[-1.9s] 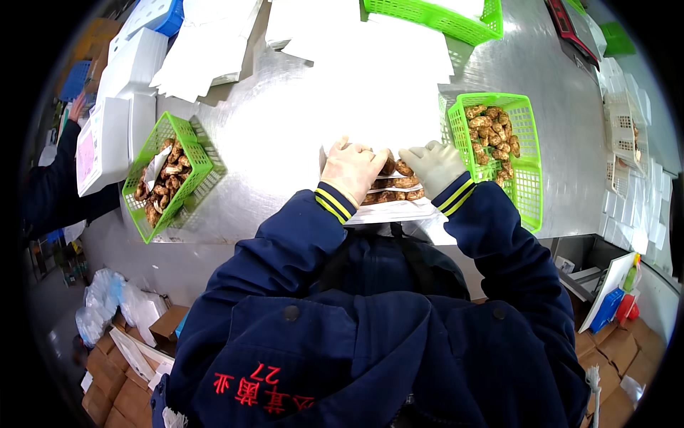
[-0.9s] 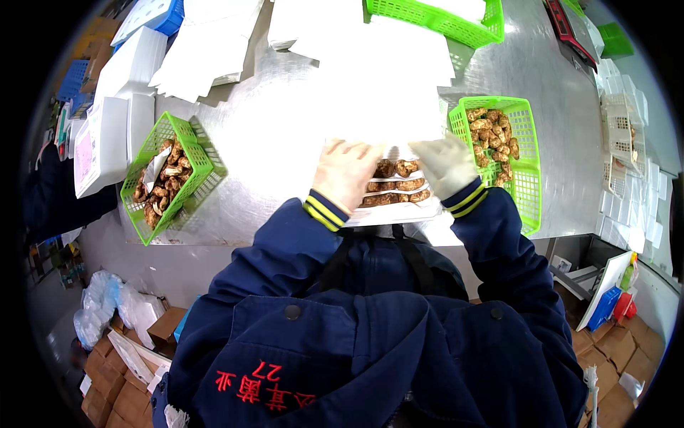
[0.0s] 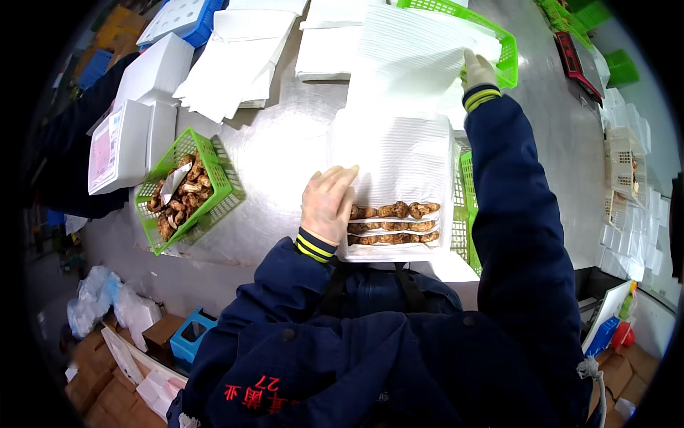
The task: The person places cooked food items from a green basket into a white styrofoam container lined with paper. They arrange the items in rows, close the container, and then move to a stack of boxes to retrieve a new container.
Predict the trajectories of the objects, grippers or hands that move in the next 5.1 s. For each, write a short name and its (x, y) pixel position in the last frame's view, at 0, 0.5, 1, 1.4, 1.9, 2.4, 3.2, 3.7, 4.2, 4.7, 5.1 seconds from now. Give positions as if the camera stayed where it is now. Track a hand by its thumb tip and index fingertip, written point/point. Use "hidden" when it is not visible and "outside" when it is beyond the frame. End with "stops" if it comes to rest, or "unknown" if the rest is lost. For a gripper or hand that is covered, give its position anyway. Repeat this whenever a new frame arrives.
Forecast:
long white paper liner: (401, 107) (397, 128) (399, 146) (397, 153) (394, 154) (395, 153) (400, 153) stops
brown matsutake mushroom: hidden hidden hidden hidden hidden hidden hidden (467, 184) (365, 193) stops
left hand: (347, 190)/(354, 168) (347, 166)/(334, 137) (364, 175)/(351, 152) (358, 190)/(349, 175) (354, 197)/(341, 194) (370, 207)/(379, 188) (361, 207)/(372, 194) (369, 198)/(367, 172) (362, 198)/(367, 180) (360, 194)/(367, 184) (352, 199)/(366, 183)
right hand: (460, 55)/(465, 55) (436, 129)/(443, 122) (463, 152)/(450, 137) (432, 196)/(430, 179) (428, 193)/(440, 194) (429, 198)/(437, 195) (445, 207)/(443, 188) (458, 197)/(472, 183) (483, 182)/(481, 171) (472, 189)/(476, 177) (481, 191)/(487, 179)

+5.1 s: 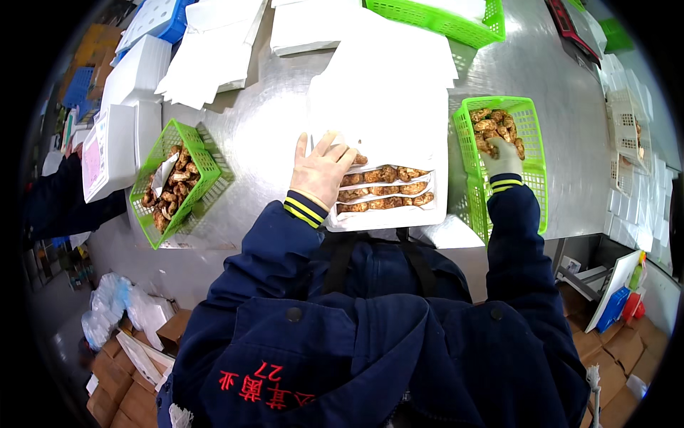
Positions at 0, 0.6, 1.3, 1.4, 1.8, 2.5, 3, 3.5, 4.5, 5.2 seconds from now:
long white paper liner: (383, 116) (383, 116) (383, 116) (383, 116) (383, 116) (388, 99) (385, 95) (386, 103) (382, 106) (381, 96)
brown matsutake mushroom: (489, 149) (382, 156) (387, 154) (388, 153) (390, 153) (381, 156) stops
brown matsutake mushroom: hidden hidden (488, 132) (470, 139) (409, 154) stops
left hand: (340, 166)/(353, 149) (340, 166)/(350, 152) (371, 161)/(385, 142) (366, 160)/(388, 144) (362, 163)/(390, 146) (342, 131)/(352, 113) (350, 133)/(320, 98) (333, 139)/(319, 119) (357, 161)/(358, 144) (340, 160)/(346, 136)
right hand: (480, 152)/(485, 139) (460, 141)/(459, 132) (481, 141)/(487, 113) (462, 147)/(470, 121) (422, 163)/(419, 158) (428, 106)/(443, 90) (434, 120)/(433, 106) (429, 156)/(436, 119) (423, 144)/(430, 127) (483, 131)/(482, 120)

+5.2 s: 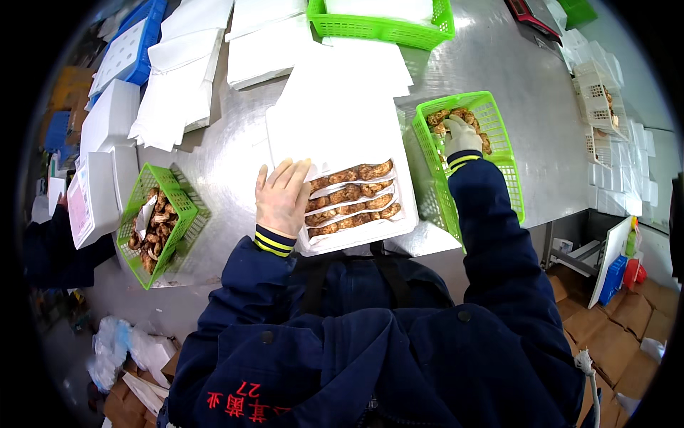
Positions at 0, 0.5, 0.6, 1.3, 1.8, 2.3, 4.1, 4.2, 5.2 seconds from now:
long white paper liner: (337, 116) (337, 116) (337, 116) (337, 116) (337, 116) (337, 116) (337, 116) (337, 116) (328, 103)
brown matsutake mushroom: (441, 128) (389, 154) (361, 169) (311, 168) (313, 170) (315, 169) hidden hidden (312, 170)
brown matsutake mushroom: hidden hidden hidden (456, 138) (336, 165) (342, 149) (349, 158) (349, 158) (342, 162)
left hand: (305, 185)/(307, 161) (349, 184)/(345, 151) (355, 186)/(355, 151) (300, 169)/(305, 147) (294, 177)/(314, 162) (296, 177)/(311, 162) (340, 165)/(345, 151) (340, 165)/(345, 151) (282, 135)/(277, 119)
right hand: (446, 133)/(444, 121) (388, 157)/(395, 145) (362, 172)/(364, 164) (444, 145)/(447, 129) (356, 162)/(332, 148) (333, 158)/(330, 139) (382, 156)/(374, 149) (383, 155)/(375, 148) (381, 125)/(384, 112)

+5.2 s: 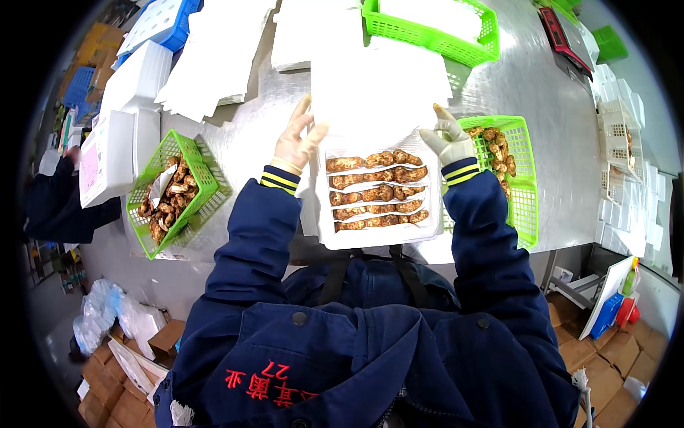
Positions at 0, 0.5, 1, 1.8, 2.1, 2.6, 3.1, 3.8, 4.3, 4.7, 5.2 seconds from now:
long white paper liner: (374, 102) (376, 108) (376, 115) stops
green plastic basket of mushrooms: (497, 180) (497, 180) (497, 180) (497, 180) (497, 180) (497, 180) (497, 180) (497, 180) (497, 180) (497, 180) (486, 188)
brown matsutake mushroom: hidden hidden hidden hidden hidden (476, 132) (450, 124) (348, 147) (348, 154) (350, 151) hidden
brown matsutake mushroom: hidden hidden hidden hidden hidden hidden hidden (472, 141) (383, 135) (374, 147) (378, 147)
left hand: (323, 124)/(319, 107) (342, 151)/(331, 132) (345, 161)/(322, 153) (339, 167)/(352, 144) (343, 169)/(350, 156) (328, 168)/(347, 145) (359, 156)/(362, 116) (334, 147)/(341, 125) (328, 159)/(346, 146) (341, 147)/(351, 129) (360, 151)/(373, 140)
right hand: (420, 132)/(423, 120) (417, 140)/(415, 131) (418, 153)/(430, 138) (412, 172)/(398, 141) (419, 173)/(403, 151) (453, 158)/(462, 132) (444, 132)/(447, 119) (466, 138)/(473, 141) (376, 146)/(368, 122) (382, 151)/(372, 127) (522, 160)/(526, 150)

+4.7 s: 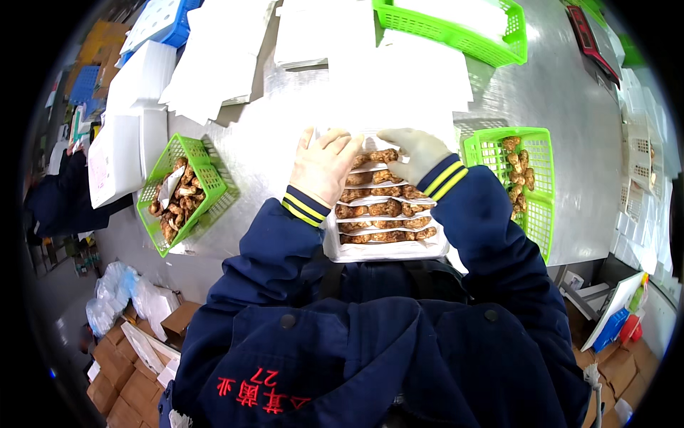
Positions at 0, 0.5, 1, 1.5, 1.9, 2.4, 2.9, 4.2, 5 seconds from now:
long white paper liner: (385, 120) (385, 120) (385, 120) (385, 120) (386, 106) (385, 115) (382, 122) (381, 128) (389, 118)
green plastic basket of mushrooms: (511, 190) (499, 198) (511, 192) stops
brown matsutake mushroom: hidden hidden (502, 145) (416, 157) stops
brown matsutake mushroom: hidden hidden hidden (510, 143) (510, 143) (510, 143) (510, 143) (510, 143) (409, 155)
left hand: (347, 156)/(358, 137) (367, 160)/(381, 148) (371, 154)/(385, 136) (373, 152)/(386, 131) (347, 100)/(336, 92) (344, 132)/(336, 112) (343, 148)/(339, 133) (343, 166)/(362, 150) (394, 167)/(403, 160)
right hand: (391, 161)/(381, 134) (541, 172)/(546, 161) (491, 153)/(505, 124) (435, 152)/(426, 125) (439, 102)/(444, 98) (433, 141)/(433, 123) (426, 143)/(422, 135) (419, 167)/(406, 150) (410, 189)/(411, 158)

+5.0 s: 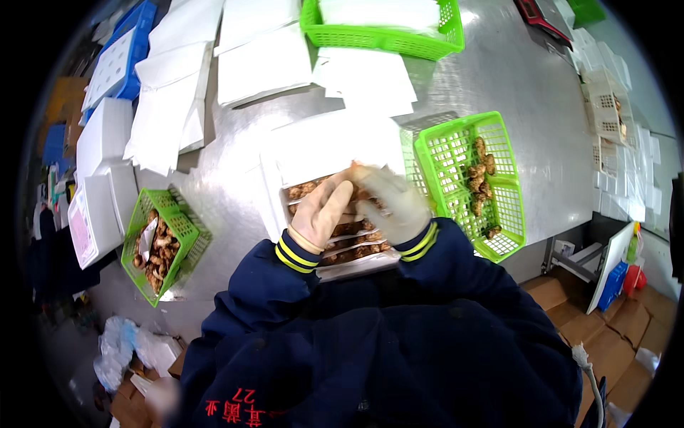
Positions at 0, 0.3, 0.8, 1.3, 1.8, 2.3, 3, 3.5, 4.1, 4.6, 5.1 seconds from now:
long white paper liner: (333, 144) (333, 144) (333, 144) (333, 144) (333, 144) (333, 144) (333, 144) (333, 144) (325, 124) (317, 128) (329, 130)
green plastic basket of mushrooms: (472, 182) (471, 188) (473, 190) (471, 184) (469, 191) (471, 191) (484, 194) (483, 184) stops
brown matsutake mushroom: (357, 171) (308, 164) (309, 169) (309, 170) hidden hidden (291, 175) (290, 175) (299, 173) stops
brown matsutake mushroom: hidden hidden (483, 149) (333, 160) (340, 158) (333, 161) hidden hidden (334, 160) stops
brown matsutake mushroom: hidden hidden hidden hidden hidden (476, 172) (487, 144) (361, 154) (366, 152) stops
left hand: (344, 186)/(354, 176) (303, 173)/(307, 148) (297, 178)/(304, 159) (295, 180)/(303, 166) (318, 166)/(335, 140) (309, 164)/(321, 141) (330, 173)/(348, 148) (330, 170)/(348, 142) (283, 154)/(275, 134) (279, 168)/(274, 154) (295, 164)/(291, 164)
right hand: (364, 204)/(359, 173) (470, 152)/(479, 131) (480, 152)/(484, 146) (343, 162)/(335, 151) (507, 167)/(511, 159) (481, 170)/(485, 157) (487, 146)/(486, 128) (376, 157)/(358, 136) (387, 130)/(384, 110) (362, 138)/(363, 101) (372, 147)/(382, 107)

